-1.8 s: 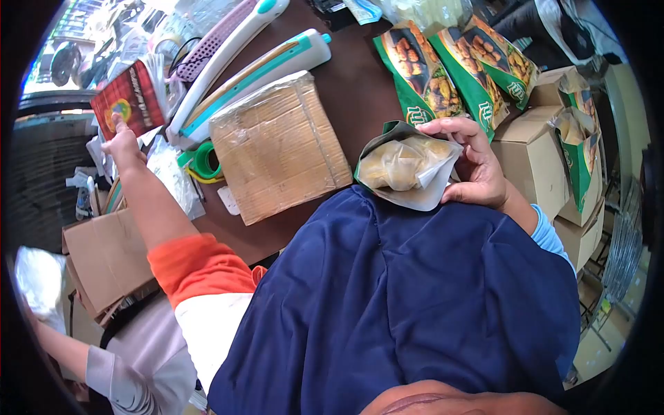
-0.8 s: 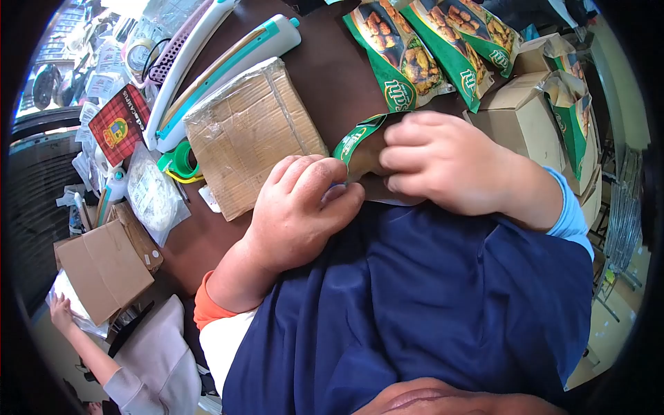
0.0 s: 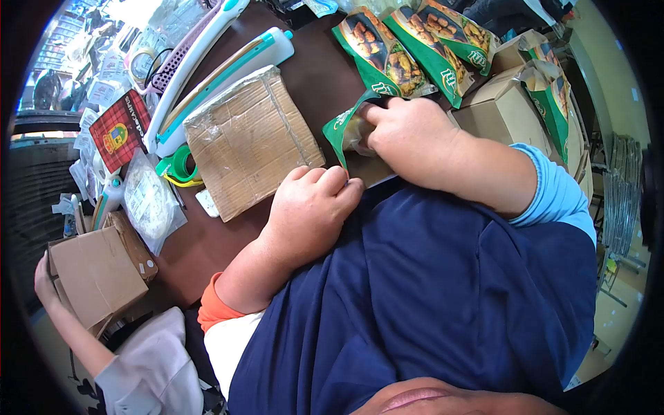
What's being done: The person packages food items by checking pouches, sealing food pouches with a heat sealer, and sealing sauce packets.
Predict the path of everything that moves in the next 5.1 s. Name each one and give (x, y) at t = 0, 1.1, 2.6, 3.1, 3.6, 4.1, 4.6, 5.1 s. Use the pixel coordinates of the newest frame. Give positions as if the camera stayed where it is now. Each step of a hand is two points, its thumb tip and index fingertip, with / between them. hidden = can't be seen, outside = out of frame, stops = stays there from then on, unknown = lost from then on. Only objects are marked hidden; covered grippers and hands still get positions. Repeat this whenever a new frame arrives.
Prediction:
green printed food pouch: (358, 140) (367, 143) (371, 129) (364, 98) (354, 80) (341, 88) (330, 73) (330, 73)
green printed food pouch: (550, 104) (550, 104) (550, 104) (550, 104) (550, 104) (550, 104) (550, 100) (515, 52)
left hand: (348, 200)/(359, 186) (343, 190)/(356, 180) (328, 103)/(318, 104) (345, 135)/(309, 72) (347, 116)/(316, 77) (328, 80)/(299, 70) (318, 70)/(304, 56) (352, 88)/(340, 55)
right hand: (391, 149)/(379, 144) (391, 160)/(374, 125) (400, 153)/(391, 96) (398, 88)/(388, 81) (370, 119)/(375, 68) (469, 40)/(484, 25) (558, 114)/(563, 103) (557, 32)/(566, 52)

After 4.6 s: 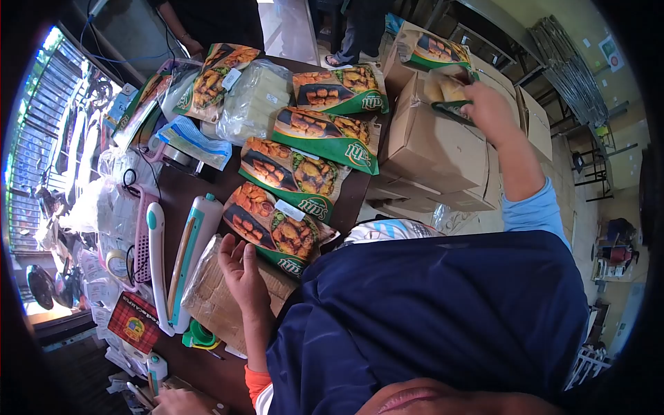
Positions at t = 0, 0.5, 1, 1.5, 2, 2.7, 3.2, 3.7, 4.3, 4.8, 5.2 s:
green printed food pouch: (454, 93) (378, 152) (230, 319) (235, 313) (221, 337) (232, 339) (230, 327) (228, 330) (233, 265) (244, 232) (244, 286)
left hand: (247, 245)/(230, 234) (273, 283)/(249, 266) (261, 329)/(209, 336) (248, 335)/(219, 338) (224, 358)/(213, 358) (214, 355)/(202, 351) (190, 334)/(186, 332) (198, 334)/(194, 330) (244, 356)/(241, 361) (258, 338)/(260, 345) (241, 339)/(208, 353)
right hand: (468, 111)/(467, 97) (401, 132)/(423, 146) (255, 373)/(236, 365) (262, 326)/(257, 319) (252, 361)/(178, 320) (206, 321)/(199, 318) (189, 293)/(186, 298) (198, 321)/(189, 311) (208, 239)/(198, 222) (230, 203)/(221, 187) (216, 261)/(209, 250)

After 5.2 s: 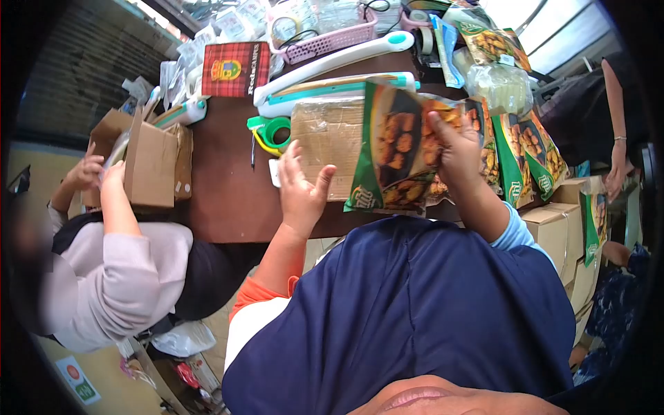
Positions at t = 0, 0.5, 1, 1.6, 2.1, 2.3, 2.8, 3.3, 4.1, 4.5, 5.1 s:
green printed food pouch: (403, 148) (369, 148) (362, 148) (361, 130) (347, 125) (342, 123) (345, 126) (343, 127) (346, 123) stops
left hand: (335, 169)/(291, 143) (348, 115)/(346, 108) (333, 108)/(330, 111) (328, 97)/(325, 98) (313, 90)/(297, 92) (294, 80)/(283, 78) (333, 60)/(327, 67) (335, 66)/(330, 72) (333, 67)/(328, 72) (333, 74)/(328, 74) (331, 65)/(326, 68)
right hand: (436, 113)/(434, 103) (388, 95)/(379, 97) (382, 95)/(383, 107) (358, 110)/(356, 111) (344, 108)/(363, 100) (339, 108)/(368, 103) (342, 106)/(365, 102) (343, 100)/(365, 104) (360, 92)/(380, 93) (388, 63)/(384, 61) (389, 63)/(386, 63)

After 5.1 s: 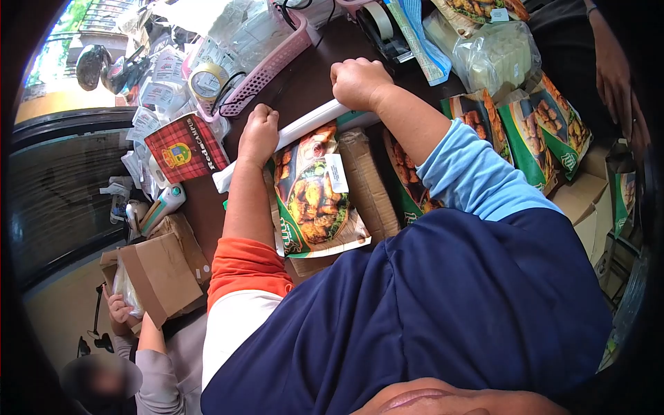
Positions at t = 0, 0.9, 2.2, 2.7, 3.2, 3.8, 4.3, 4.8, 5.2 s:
white and teal heat sealer: (301, 131) (298, 133) (296, 135) (302, 129) (295, 128) (300, 123) (290, 134) (290, 134) (285, 131)
left hand: (274, 113)/(271, 115) (274, 115)/(269, 119) (274, 113)/(269, 118) (274, 111)/(269, 117) (271, 114)/(270, 119) (263, 119)/(256, 127) (279, 182)/(278, 176) (279, 174)/(286, 173) (248, 123)/(250, 129)
right hand: (342, 83)/(339, 78) (340, 89)/(339, 80) (343, 87)/(341, 83) (341, 88)/(340, 79) (343, 85)/(341, 80) (376, 109)/(378, 115) (313, 208)/(322, 181) (314, 207)/(324, 174) (311, 188)/(322, 168)

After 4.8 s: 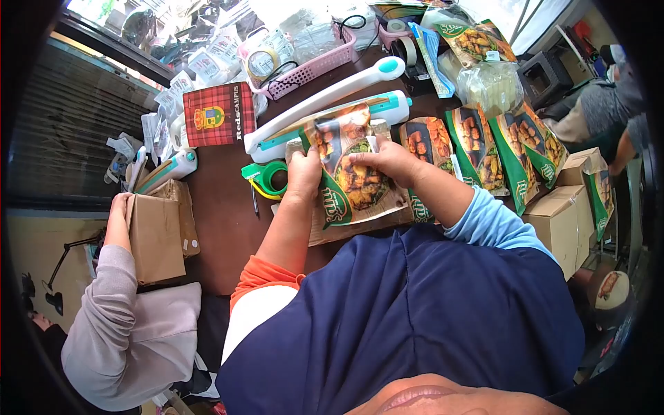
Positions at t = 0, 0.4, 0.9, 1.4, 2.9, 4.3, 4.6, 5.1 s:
white and teal heat sealer: (326, 114) (327, 108) (332, 115) (334, 117) (341, 114) stops
left hand: (314, 140)/(316, 147) (309, 86)/(304, 95) (320, 94)/(313, 102) (323, 98)/(317, 105) (320, 102)/(315, 103) stops
right hand: (349, 157)/(355, 145) (350, 142)/(355, 138) (352, 141)/(351, 141) (352, 139)/(367, 137) (385, 81)/(382, 83) stops

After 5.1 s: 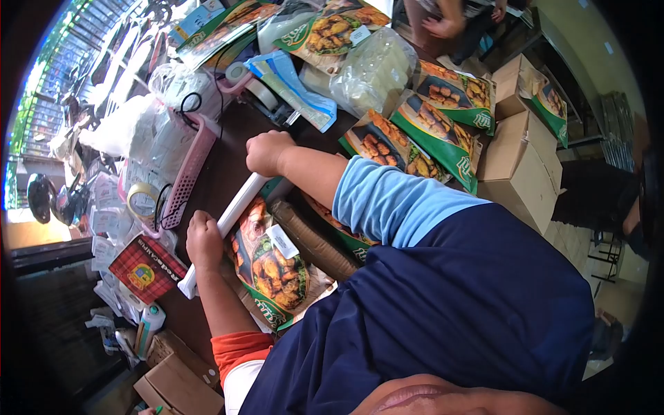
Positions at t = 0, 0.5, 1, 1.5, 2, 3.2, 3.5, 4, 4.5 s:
green printed food pouch: (274, 266) (274, 266) (274, 266) (279, 269) (355, 320) (490, 168) (501, 91) (354, 38) (230, 52)
white and teal heat sealer: (239, 209) (238, 209) (237, 209) (229, 222) stops
left hand: (207, 220)/(208, 221) (208, 219)/(208, 219) (208, 219)/(207, 220) (247, 277)/(242, 268) (347, 329)/(302, 349) (425, 240)/(404, 208) (347, 261)/(325, 248) (339, 262)/(319, 251) (337, 261)/(317, 250)
right hand: (258, 158)/(255, 157) (255, 158)/(255, 155) (249, 151)/(249, 145) (281, 278)/(286, 259) (373, 337)/(395, 327) (510, 197)/(501, 170) (522, 110)/(508, 86) (365, 28)/(352, 27) (225, 66)/(236, 40)

